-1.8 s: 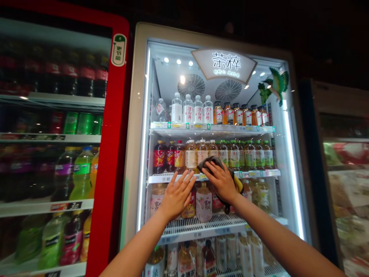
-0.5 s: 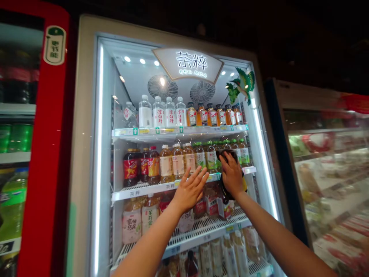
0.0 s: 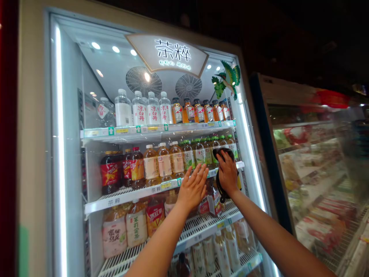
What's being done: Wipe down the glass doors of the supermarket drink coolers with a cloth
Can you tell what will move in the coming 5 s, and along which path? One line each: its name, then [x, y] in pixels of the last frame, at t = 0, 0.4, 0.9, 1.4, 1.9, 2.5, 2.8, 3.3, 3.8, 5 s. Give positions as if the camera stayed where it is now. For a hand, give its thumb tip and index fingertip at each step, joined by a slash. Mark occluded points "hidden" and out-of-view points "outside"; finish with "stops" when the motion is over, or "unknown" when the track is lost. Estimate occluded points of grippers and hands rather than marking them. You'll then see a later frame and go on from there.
dark grey and yellow cleaning cloth: [227, 168] [237, 165] [246, 161] [254, 156] [260, 162] [261, 171] [262, 180] [257, 176] [252, 178] [231, 187]
right hand: [221, 167]/[215, 155] [232, 163]/[228, 151] [242, 158]/[240, 147] [251, 151]/[249, 142] [259, 155]/[257, 147] [257, 166]/[256, 156] [256, 176]/[253, 165] [251, 173]/[246, 163] [243, 179]/[236, 169] [223, 188]/[214, 178]

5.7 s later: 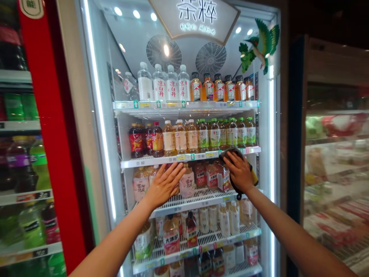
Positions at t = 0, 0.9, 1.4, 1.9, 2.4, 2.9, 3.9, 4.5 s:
dark grey and yellow cleaning cloth: [239, 168] [223, 180] [216, 175] [205, 174] [197, 178] [183, 177] [160, 185] [146, 192]
left hand: [178, 185]/[186, 171] [172, 187]/[179, 174] [172, 189]/[178, 175] [160, 199]/[166, 184] [138, 206]/[144, 193] [139, 206]/[145, 193] [119, 224]/[128, 209] [114, 227]/[123, 214]
right hand: [229, 168]/[220, 158] [214, 181]/[204, 172] [207, 175]/[196, 166] [198, 173]/[187, 162] [189, 176]/[180, 162] [177, 178]/[167, 164] [154, 187]/[142, 174] [140, 200]/[124, 194]

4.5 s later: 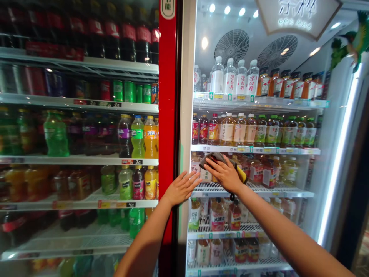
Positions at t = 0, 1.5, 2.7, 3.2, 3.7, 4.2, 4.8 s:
dark grey and yellow cleaning cloth: [222, 167] [200, 165] [194, 175] [195, 175] [205, 179] [220, 172] [229, 175]
left hand: [192, 190]/[202, 181] [183, 209]/[194, 198] [201, 181]/[200, 166] [205, 180]/[199, 165] [214, 184]/[215, 170] [228, 180]/[231, 167] [238, 183]/[243, 172]
right hand: [215, 173]/[205, 166] [193, 172]/[179, 170] [239, 185]/[232, 179] [256, 199]/[253, 184] [252, 199]/[252, 184] [253, 199]/[247, 184] [259, 200]/[246, 187]

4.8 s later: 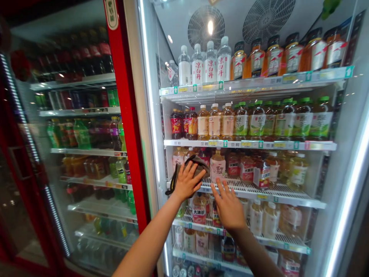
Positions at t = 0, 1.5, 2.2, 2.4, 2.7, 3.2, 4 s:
dark grey and yellow cleaning cloth: [190, 172] [220, 173] [232, 153] [253, 176] [264, 145] [293, 158] [333, 194]
left hand: [201, 181]/[205, 171] [230, 185]/[238, 174] [245, 160]/[243, 144] [262, 184]/[271, 172] [275, 156]/[278, 138] [304, 170]/[315, 154] [348, 208]/outside
right hand: [222, 201]/[210, 186] [248, 211]/[236, 194] [298, 214]/[282, 196] [297, 215]/[282, 195] [305, 218]/[288, 198] [347, 227]/[334, 203] outside

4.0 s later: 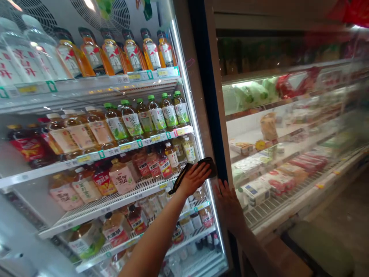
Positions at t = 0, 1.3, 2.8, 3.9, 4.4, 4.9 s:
dark grey and yellow cleaning cloth: [195, 173] [189, 185] [126, 202] [86, 211] [48, 240] [34, 251]
left hand: [204, 179]/[212, 170] [196, 189]/[205, 181] [140, 206]/[138, 192] [106, 210]/[97, 197] [74, 229]/[58, 221] [61, 237]/[34, 234]
right hand: [219, 200]/[214, 185] [216, 200]/[210, 186] [156, 212]/[144, 199] [135, 223]/[120, 212] [116, 233]/[91, 229] [108, 233]/[82, 231]

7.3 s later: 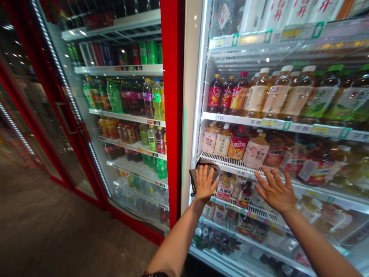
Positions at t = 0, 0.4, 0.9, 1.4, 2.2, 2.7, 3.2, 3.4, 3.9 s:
dark grey and yellow cleaning cloth: [205, 174] [202, 161] [210, 162] [224, 158] [255, 184] [277, 194] [296, 201] [317, 180] [337, 202]
left hand: [212, 180]/[212, 168] [212, 163]/[205, 152] [220, 164]/[216, 152] [237, 161]/[229, 148] [262, 195]/[278, 189] [285, 205]/[306, 205] [303, 210]/[328, 214] [329, 193]/[343, 177] [344, 212]/outside
right hand: [253, 186]/[255, 174] [253, 184]/[255, 172] [252, 182]/[253, 170] [275, 203]/[260, 188] [330, 236]/[310, 217] [354, 253]/[333, 231] outside/[364, 245] outside outside/[362, 236]

